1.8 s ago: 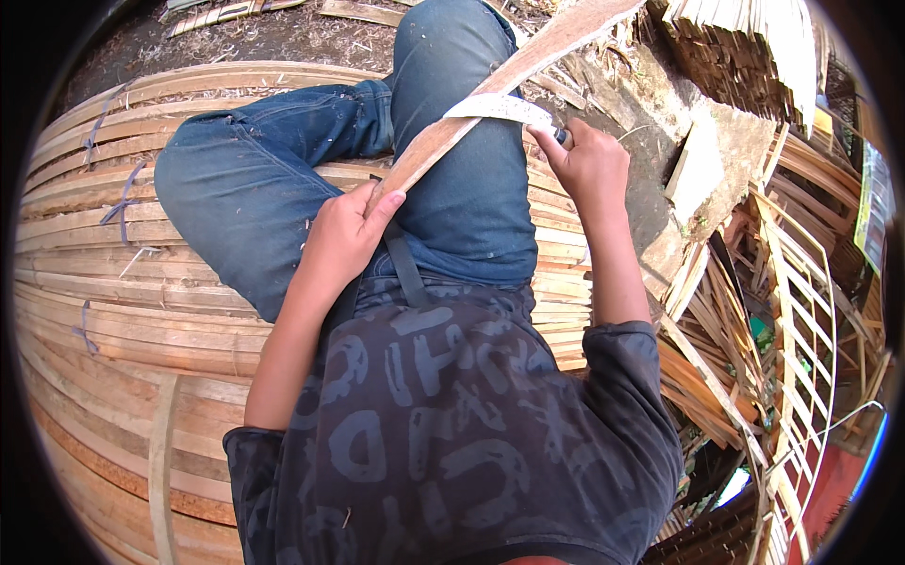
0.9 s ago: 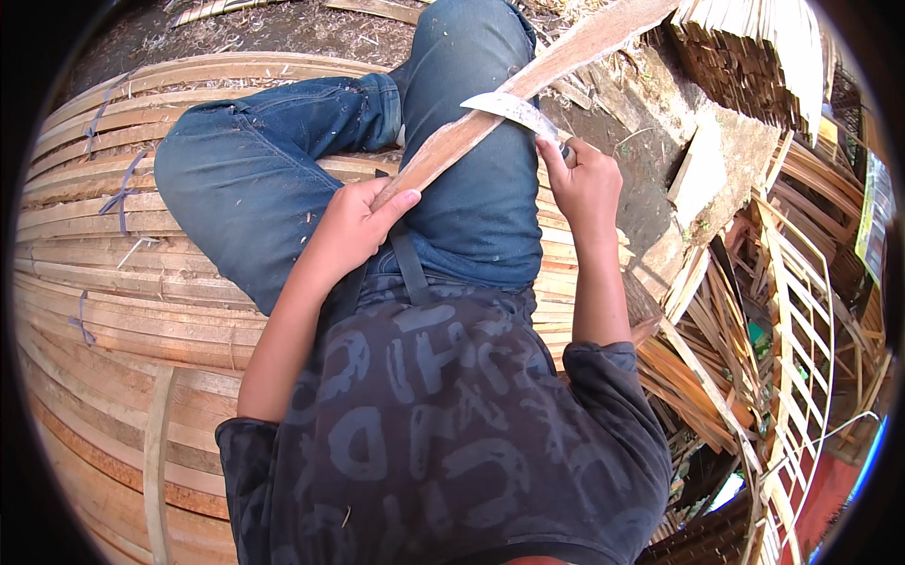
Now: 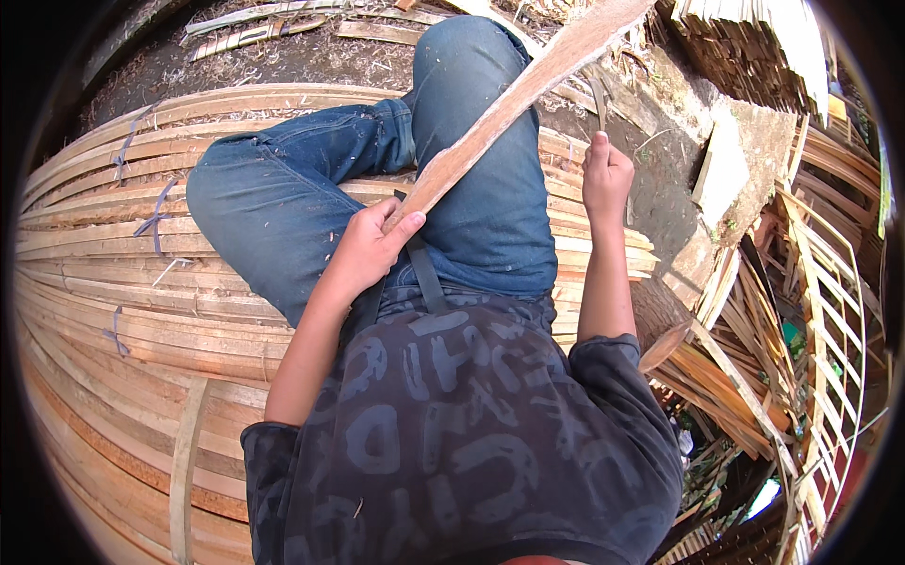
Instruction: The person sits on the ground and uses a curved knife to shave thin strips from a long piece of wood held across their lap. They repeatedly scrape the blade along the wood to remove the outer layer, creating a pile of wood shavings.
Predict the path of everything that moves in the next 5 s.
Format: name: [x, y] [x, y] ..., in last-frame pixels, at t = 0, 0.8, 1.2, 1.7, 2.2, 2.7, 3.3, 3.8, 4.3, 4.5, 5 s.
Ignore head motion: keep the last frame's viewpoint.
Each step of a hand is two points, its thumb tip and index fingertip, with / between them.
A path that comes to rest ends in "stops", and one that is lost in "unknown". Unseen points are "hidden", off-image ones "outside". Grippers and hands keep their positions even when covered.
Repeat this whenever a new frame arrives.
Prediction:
long curved piece of wood: [491, 124] [474, 105] [484, 93] [483, 76] [485, 79] [481, 84] [486, 80] [510, 93] [510, 82] [515, 74] [506, 75]
curved knife: [601, 110] [504, 128] [507, 110] [604, 60] [573, 48] [511, 134] [499, 108] [635, 80] [502, 104] [594, 79] [558, 117]
left hand: [423, 214]/[403, 233] [422, 185]/[415, 212] [445, 157]/[442, 184] [434, 158]/[434, 188] [437, 155]/[434, 188] [404, 181]/[405, 219] [425, 159]/[411, 202] [431, 183]/[414, 223] [440, 161]/[423, 201] [434, 170]/[420, 209] [415, 179]/[404, 213]
right hand: [599, 133]/[592, 170] [519, 144]/[531, 149] [535, 127]/[545, 132] [604, 89]/[615, 97] [590, 75]/[598, 80] [528, 151]/[534, 146] [527, 116]/[534, 119] [637, 100]/[639, 108] [529, 124]/[535, 126] [600, 108]/[602, 112] [542, 118]/[543, 134]

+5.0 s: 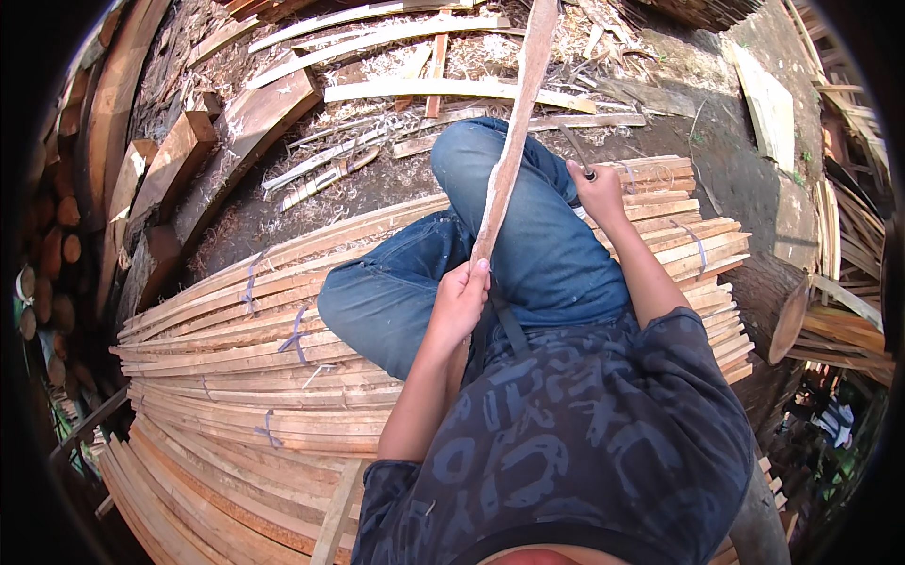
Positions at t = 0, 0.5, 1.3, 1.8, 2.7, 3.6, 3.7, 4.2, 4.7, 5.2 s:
long curved piece of wood: [511, 153] [506, 164] [511, 179] [509, 176] [502, 188] [512, 182] [512, 177] [518, 181] stops
curved knife: [580, 157] [533, 158] [617, 66] [547, 103] [530, 167] [547, 123] [555, 96] [599, 139] [557, 179] [568, 171]
left hand: [483, 259]/[486, 288] [473, 287]/[474, 294] [475, 304]/[471, 318] [479, 300]/[473, 314] [475, 309]/[470, 319] [487, 310]/[482, 316] [489, 311]/[483, 317] [490, 315]/[484, 336] [497, 305]/[479, 316] [493, 300]/[483, 314]
right hand: [567, 165]/[578, 177] [555, 166]/[563, 161] [623, 93]/[634, 97] [570, 112]/[578, 105] [555, 169]/[561, 167] [570, 136]/[578, 133] [586, 106]/[595, 106] [587, 156]/[596, 167] [571, 192]/[584, 194] [594, 176]/[597, 169]

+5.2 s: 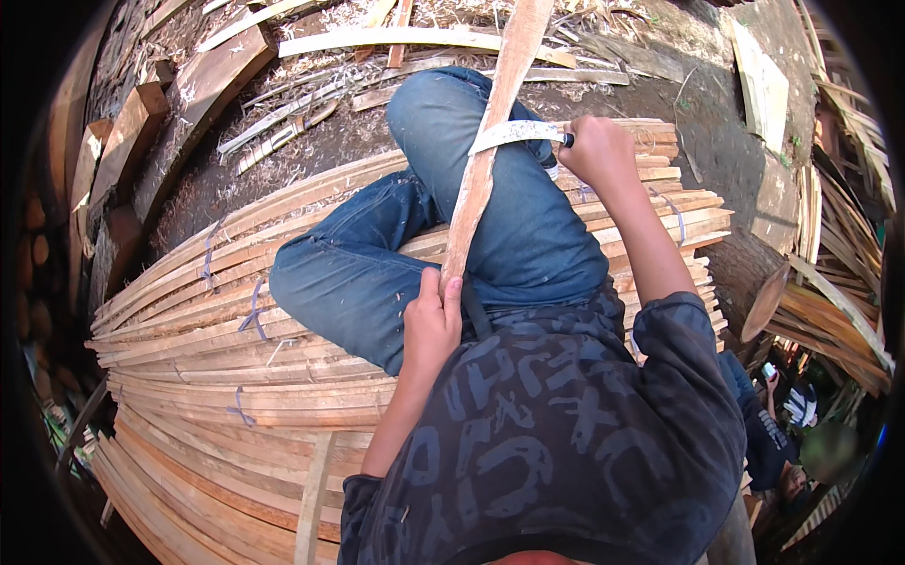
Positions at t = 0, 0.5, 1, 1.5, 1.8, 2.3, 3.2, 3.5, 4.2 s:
long curved piece of wood: [484, 150] [483, 141] [477, 137] [468, 130] [471, 138] [465, 140] [462, 136] [471, 131] [467, 138]
curved knife: [543, 131] [552, 79] [544, 70] [524, 62] [539, 68] [556, 38] [519, 104] [537, 73] [532, 108]
left hand: [454, 277]/[443, 290] [457, 272]/[445, 283] [453, 268]/[443, 280] [450, 260]/[441, 273] [446, 263]/[438, 278] [443, 267]/[437, 283] [437, 271]/[430, 285] [443, 263]/[437, 277] [418, 265]/[413, 280]
right hand: [573, 140]/[577, 132] [573, 99]/[584, 96] [568, 92]/[581, 90] [550, 81]/[559, 78] [553, 86]/[558, 75] [557, 58]/[564, 62] [525, 130]/[547, 131] [530, 97]/[555, 115] [539, 150]/[542, 147]

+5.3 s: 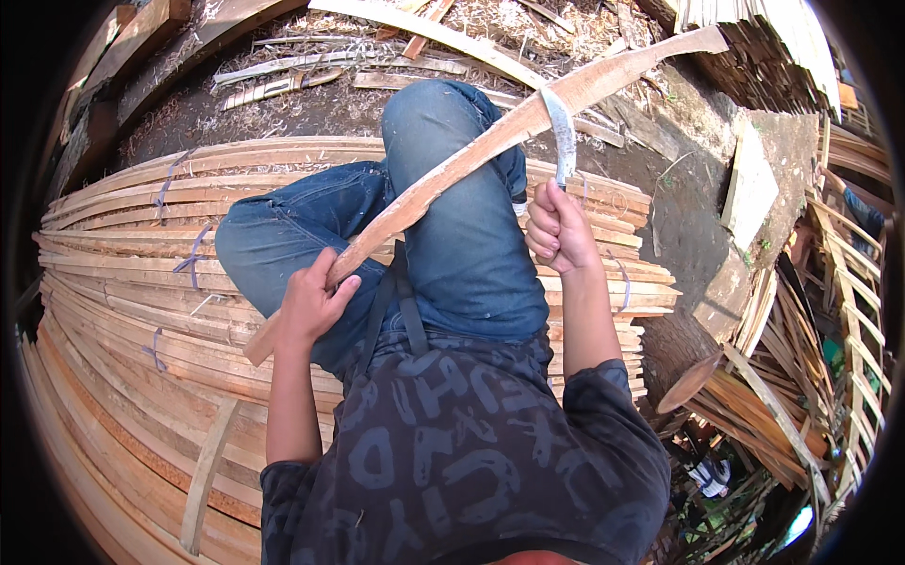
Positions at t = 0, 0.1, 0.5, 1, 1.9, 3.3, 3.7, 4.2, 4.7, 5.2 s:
long curved piece of wood: [462, 162] [462, 162] [454, 169] [446, 171] [447, 178] [445, 183] [454, 179] [458, 180] stops
curved knife: [566, 148] [604, 137] [527, 184] [650, 190] [554, 198] [720, 223] [537, 198] [739, 211] [554, 179] [603, 167]
right hand: [553, 178]/[553, 208] [586, 164]/[581, 196] [523, 211]/[532, 246] [624, 193]/[609, 226] [550, 224]/[557, 259] [702, 218]/[679, 236] [543, 226]/[551, 264] [712, 211]/[691, 228] [548, 223]/[557, 200] [604, 212]/[615, 179]

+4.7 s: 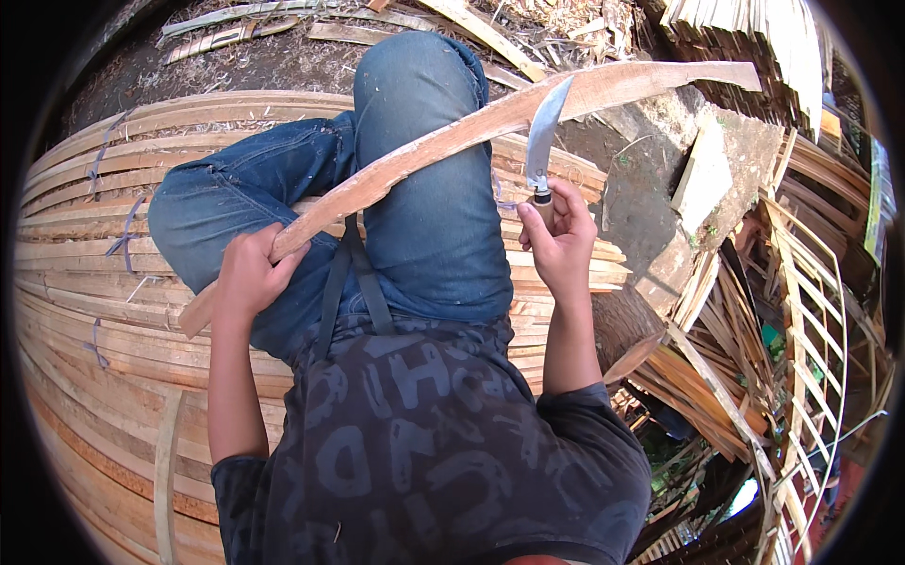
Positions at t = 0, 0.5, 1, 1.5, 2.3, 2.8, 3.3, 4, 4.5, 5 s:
long curved piece of wood: [433, 147] [433, 145] [435, 146] [431, 147] [429, 143] [427, 144] [427, 144] [426, 144] [424, 134] [410, 148]
curved knife: [537, 157] [590, 151] [643, 137] [585, 151] [562, 153] [620, 150] [556, 161] [557, 159] [500, 162] [467, 160]
left hand: [304, 243]/[280, 252] [304, 243]/[278, 252] [304, 244]/[279, 252] [302, 244]/[281, 251] [302, 242]/[279, 250] [303, 243]/[282, 249] [301, 243]/[280, 249] [303, 242]/[282, 247] [293, 244]/[273, 268] [314, 264]/[291, 288]
right hand: [526, 202]/[537, 179] [585, 197]/[601, 165] [617, 180]/[628, 153] [583, 194]/[600, 165] [564, 206]/[574, 181] [608, 195]/[621, 166] [571, 212]/[578, 182] [566, 207]/[571, 174] [507, 212]/[520, 182] [482, 198]/[499, 193]

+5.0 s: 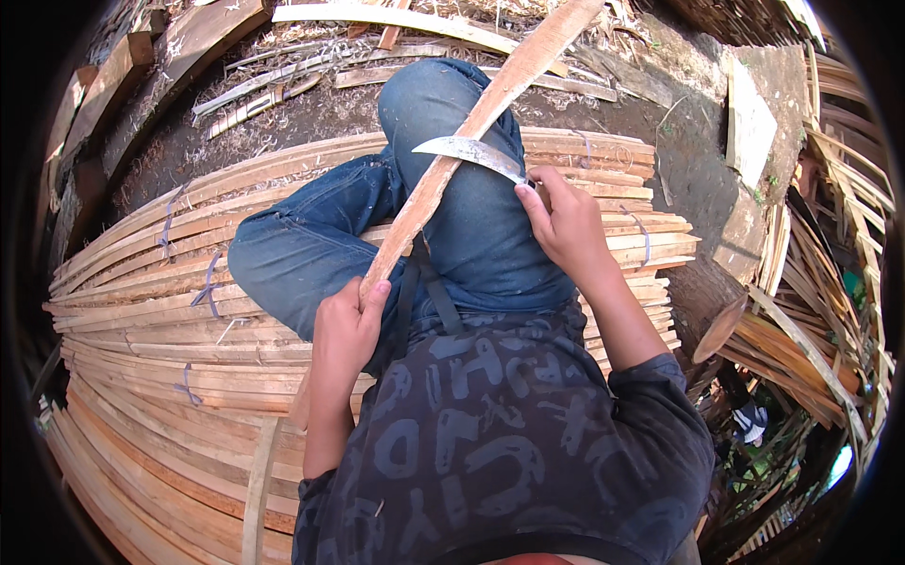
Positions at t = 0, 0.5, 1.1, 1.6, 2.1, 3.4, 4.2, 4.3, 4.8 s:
long curved piece of wood: [445, 164] [456, 151] [458, 158] [464, 147] [467, 141] [440, 143] [434, 150] [435, 147] [444, 147]
curved knife: [496, 161] [524, 130] [510, 144] [547, 123] [543, 116] [584, 91] [511, 142] [526, 128] [598, 109]
left hand: [383, 279]/[367, 304] [393, 281]/[372, 306] [395, 278]/[373, 300] [401, 274]/[376, 298] [398, 265]/[374, 288] [362, 270]/[352, 287] [352, 270]/[348, 284] [353, 270]/[349, 283] [351, 267]/[340, 292]
right hand: [519, 192]/[534, 184] [535, 150]/[568, 155] [525, 166]/[555, 172] [559, 147]/[585, 153] [550, 140]/[578, 149] [555, 123]/[565, 142] [508, 185]/[523, 202] [529, 159]/[547, 185] [567, 134]/[569, 149]

